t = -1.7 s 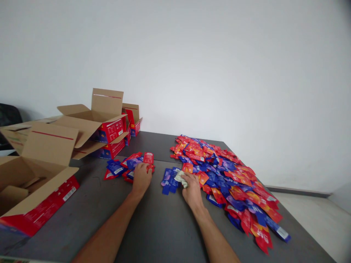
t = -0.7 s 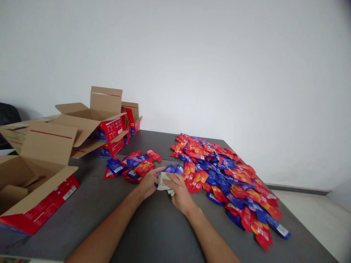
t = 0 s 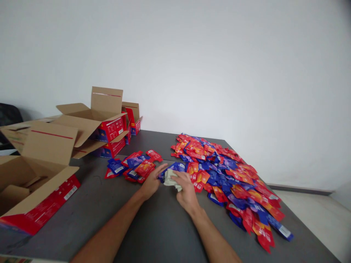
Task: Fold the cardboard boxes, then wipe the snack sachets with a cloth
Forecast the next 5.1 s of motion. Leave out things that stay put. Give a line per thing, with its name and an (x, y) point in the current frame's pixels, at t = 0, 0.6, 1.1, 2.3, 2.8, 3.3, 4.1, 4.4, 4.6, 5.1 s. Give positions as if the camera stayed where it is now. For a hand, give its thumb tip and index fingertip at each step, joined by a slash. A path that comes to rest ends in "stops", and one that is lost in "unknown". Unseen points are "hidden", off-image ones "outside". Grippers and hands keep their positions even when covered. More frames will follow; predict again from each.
crumpled white cloth: (172, 179) (168, 187) (180, 181) (186, 175) (185, 174) (165, 184) (179, 174) (183, 172) (187, 171) (169, 183)
blue snack sachet: (166, 173) (167, 192) (170, 187) (151, 165) stops
blue snack sachet: (180, 168) (180, 168) (180, 168) (177, 173) (172, 175) (174, 175) (169, 181) (172, 179) (170, 175) (172, 180)
left hand: (161, 184)/(169, 165) (164, 193)/(166, 183) (163, 194)/(166, 182) (178, 185)/(178, 184) (171, 184)/(170, 175) (165, 190)/(167, 180) (163, 190)/(166, 178) (169, 184)/(165, 177) (164, 181)/(165, 175) (166, 189)/(167, 180)
right hand: (183, 190)/(171, 176) (179, 194)/(166, 184) (186, 192)/(176, 183) (193, 185)/(186, 172) (192, 185)/(185, 172) (172, 193)/(159, 184) (184, 184)/(175, 174) (189, 185)/(183, 169) (193, 184)/(188, 168) (180, 192)/(167, 181)

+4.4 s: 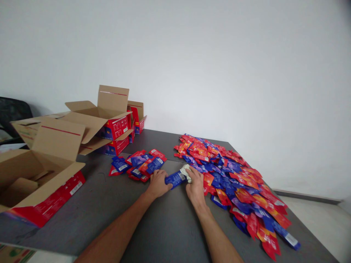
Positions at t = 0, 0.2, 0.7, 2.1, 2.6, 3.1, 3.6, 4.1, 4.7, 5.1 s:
crumpled white cloth: (186, 172) (190, 172) (173, 183) (200, 172) (201, 172) (199, 172) (176, 180) (175, 181) (191, 174) (175, 183)
blue snack sachet: (175, 179) (174, 175) (176, 180) (164, 169) stops
red snack sachet: (192, 175) (192, 175) (192, 175) (192, 175) (192, 175) (188, 179) (176, 186) (176, 185) (182, 186) (181, 184)
left hand: (172, 184)/(168, 177) (167, 181)/(169, 175) (168, 189)/(169, 180) (160, 176)/(164, 170) (185, 173)/(186, 171) (182, 174)/(178, 175) (173, 178)/(174, 174) (174, 179)/(175, 176) (170, 185)/(177, 181) (172, 192)/(174, 182)
right hand: (192, 186)/(186, 170) (196, 185)/(191, 169) (183, 193)/(170, 181) (202, 179)/(200, 168) (203, 178)/(201, 168) (200, 176)/(199, 168) (184, 188)/(175, 177) (185, 193)/(173, 179) (198, 187)/(192, 170) (184, 194)/(171, 185)

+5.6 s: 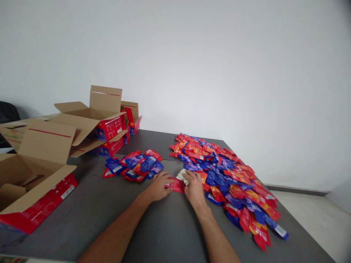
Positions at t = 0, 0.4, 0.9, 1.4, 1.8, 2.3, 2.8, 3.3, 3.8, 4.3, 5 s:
crumpled white cloth: (183, 175) (198, 169) (193, 173) (191, 173) (173, 182) (177, 181) (184, 178) (188, 172) (181, 179) (181, 176) (185, 176)
red snack sachet: (176, 185) (163, 171) (161, 170) (161, 170) (161, 170) (161, 170) (161, 170) (161, 170) (161, 170) hidden hidden
red snack sachet: (202, 178) (202, 178) (202, 178) (181, 187) (173, 187) (172, 185) (173, 183) (176, 181) (172, 182) (171, 173) (162, 169)
left hand: (171, 189)/(176, 180) (161, 175)/(162, 170) (184, 191)/(184, 180) (179, 189)/(177, 180) (168, 186)/(171, 181) (170, 187)/(169, 179) (167, 181)/(168, 175) (170, 188)/(170, 182) (170, 189)/(169, 180) (165, 178)/(166, 169) (163, 174)/(166, 168)
right hand: (191, 187)/(181, 175) (202, 180)/(198, 167) (197, 181)/(192, 169) (192, 174)/(192, 167) (180, 187)/(172, 180) (186, 190)/(175, 182) (191, 185)/(184, 176) (190, 177)/(189, 168) (188, 189)/(179, 179) (190, 187)/(182, 176) (192, 186)/(185, 175)

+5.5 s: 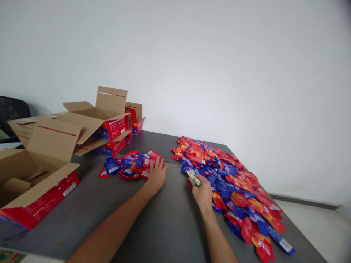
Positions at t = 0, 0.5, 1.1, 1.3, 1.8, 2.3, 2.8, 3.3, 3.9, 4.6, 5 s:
crumpled white cloth: (194, 178) (202, 175) (190, 177) (175, 181) (181, 179) (185, 180) (187, 177) (170, 186) (172, 188) (184, 181) (199, 175)
blue snack sachet: (186, 169) (186, 171) (175, 184) (171, 187) (172, 185) (173, 183) (172, 186) (165, 189) (164, 186) (164, 177) (154, 173)
left hand: (165, 172)/(168, 164) (190, 181)/(191, 172) (168, 186)/(172, 176) (166, 189)/(169, 180) (166, 189)/(168, 179) (164, 188)/(167, 181) (158, 192)/(168, 183) (164, 198)/(168, 184) (165, 196)/(166, 174) (160, 183)/(160, 173) (173, 180)/(174, 176)
right hand: (198, 186)/(194, 175) (204, 178)/(205, 172) (192, 182)/(191, 173) (183, 190)/(174, 180) (189, 193)/(179, 179) (191, 192)/(184, 179) (193, 190)/(186, 174) (180, 197)/(168, 186) (181, 198)/(169, 189) (194, 194)/(186, 179) (204, 184)/(200, 176)

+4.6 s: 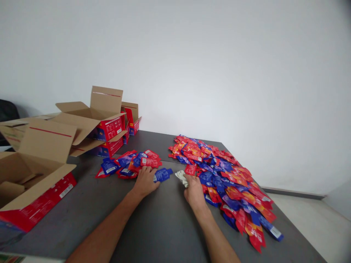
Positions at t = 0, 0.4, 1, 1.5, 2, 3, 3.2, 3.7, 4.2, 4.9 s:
crumpled white cloth: (182, 178) (195, 171) (201, 172) (193, 174) (169, 185) (170, 178) (181, 175) (176, 177) (187, 175) (185, 176)
blue snack sachet: (162, 175) (156, 172) (155, 167) stops
red snack sachet: (191, 169) (191, 169) (192, 172) (177, 180) (163, 181) (164, 174) (171, 175) (167, 174) (174, 182) (172, 178)
red snack sachet: (191, 180) (191, 180) (196, 181) (173, 189) stops
left hand: (158, 181)/(158, 171) (171, 178)/(171, 174) (195, 184)/(196, 177) (173, 191)/(177, 189) (165, 186)/(166, 178) (166, 174)/(165, 173) (166, 175)/(164, 174) (165, 174)/(164, 174) (163, 181)/(169, 179) (168, 183)/(167, 179)
right hand: (191, 190)/(183, 176) (201, 180)/(196, 173) (203, 177)/(202, 170) (196, 180)/(193, 171) (178, 191)/(167, 183) (181, 189)/(171, 173) (186, 186)/(180, 172) (183, 187)/(175, 173) (193, 185)/(188, 170) (190, 185)/(184, 172)

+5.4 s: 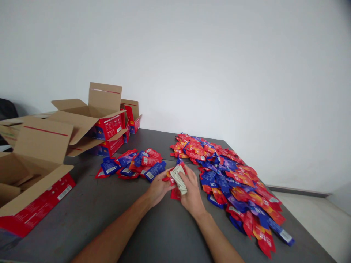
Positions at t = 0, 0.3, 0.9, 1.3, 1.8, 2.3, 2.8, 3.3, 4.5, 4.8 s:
crumpled white cloth: (178, 178) (175, 181) (173, 184) (180, 179) (182, 180) (187, 179) (190, 177) (191, 176) (183, 179) (172, 191)
red snack sachet: (170, 175) (182, 170) (176, 171) (173, 174) (171, 168) (155, 165) stops
red snack sachet: (177, 194) (177, 194) (177, 194) (177, 194) (177, 194) (177, 194) (184, 194) (176, 183) (180, 183) (179, 174)
left hand: (174, 184)/(176, 169) (175, 186)/(178, 170) (172, 185)/(173, 168) (172, 185)/(174, 169) (164, 179)/(173, 167) (163, 182)/(166, 174) (175, 194)/(182, 182) (175, 186)/(176, 177) (174, 182)/(178, 170) (171, 177)/(172, 166)
right hand: (182, 186)/(178, 173) (182, 188)/(173, 175) (181, 192)/(170, 177) (185, 188)/(179, 174) (188, 188)/(180, 176) (195, 189)/(187, 175) (197, 187)/(189, 173) (195, 184)/(190, 171) (190, 190)/(181, 174) (182, 198)/(168, 182)

